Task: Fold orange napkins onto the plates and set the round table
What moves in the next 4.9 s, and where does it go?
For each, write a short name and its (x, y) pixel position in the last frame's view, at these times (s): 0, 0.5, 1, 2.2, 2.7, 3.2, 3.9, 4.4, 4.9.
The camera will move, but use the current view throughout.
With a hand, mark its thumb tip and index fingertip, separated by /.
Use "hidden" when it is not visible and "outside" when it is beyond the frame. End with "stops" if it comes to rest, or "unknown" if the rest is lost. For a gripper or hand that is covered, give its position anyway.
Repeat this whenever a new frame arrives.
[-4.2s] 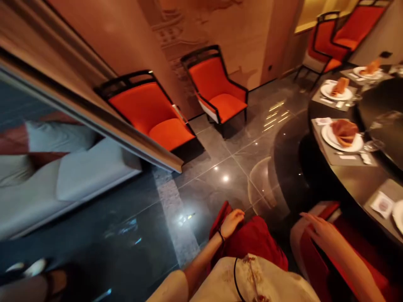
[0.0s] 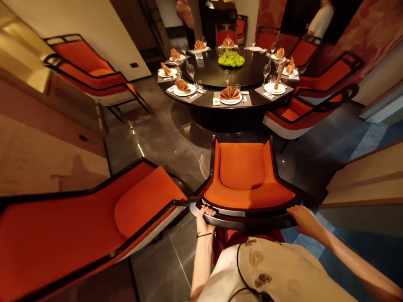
orange armchair with black frame: (244, 180) (235, 142) (235, 135) (224, 132) stops
orange armchair with black frame: (107, 220) (107, 220) (107, 220) hidden (128, 191) (126, 189) (133, 146) (152, 121) (148, 117)
left hand: (207, 207)/(202, 209) (208, 145)/(204, 148) (210, 130)/(206, 132) unknown
right hand: (299, 224)/(288, 217) (272, 152)/(266, 153) (269, 135)/(262, 137) unknown

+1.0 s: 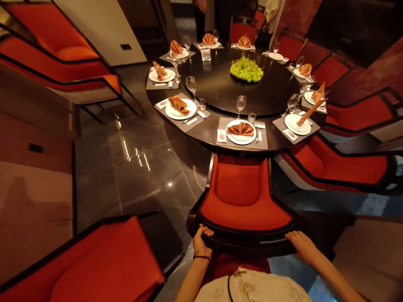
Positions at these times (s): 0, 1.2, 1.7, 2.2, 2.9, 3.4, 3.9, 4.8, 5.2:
orange armchair with black frame: (242, 197) (227, 192) stops
orange armchair with black frame: (101, 264) hidden (87, 276) (82, 277) (102, 204) (134, 156) (128, 151) (117, 132) (117, 132)

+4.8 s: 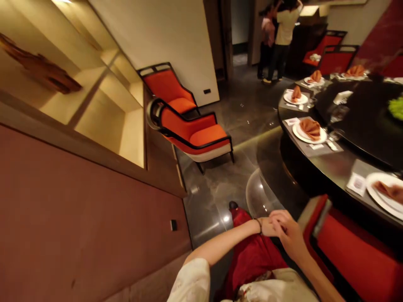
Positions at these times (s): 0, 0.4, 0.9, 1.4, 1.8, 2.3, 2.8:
orange armchair with black frame: (196, 136) (196, 136) (192, 139) (199, 150) (233, 151) (246, 146) (245, 138)
right hand: (274, 220)/(269, 225) (173, 148)/(177, 140) (162, 142)/(168, 141) (180, 163)/(183, 162) (208, 169)/(212, 167) (232, 165)/(234, 163) unknown

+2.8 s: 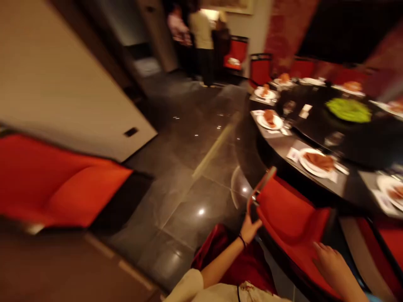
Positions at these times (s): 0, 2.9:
orange armchair with black frame: (296, 225) (91, 137)
orange armchair with black frame: (66, 189) (119, 139)

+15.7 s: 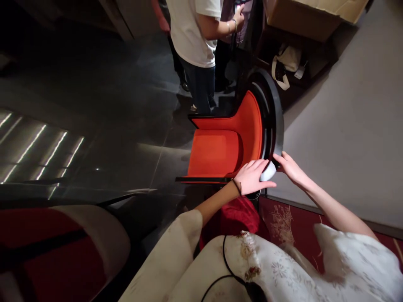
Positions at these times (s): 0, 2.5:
orange armchair with black frame: (233, 143) (85, 133)
left hand: (271, 182)/(265, 160) (102, 192)/(101, 186)

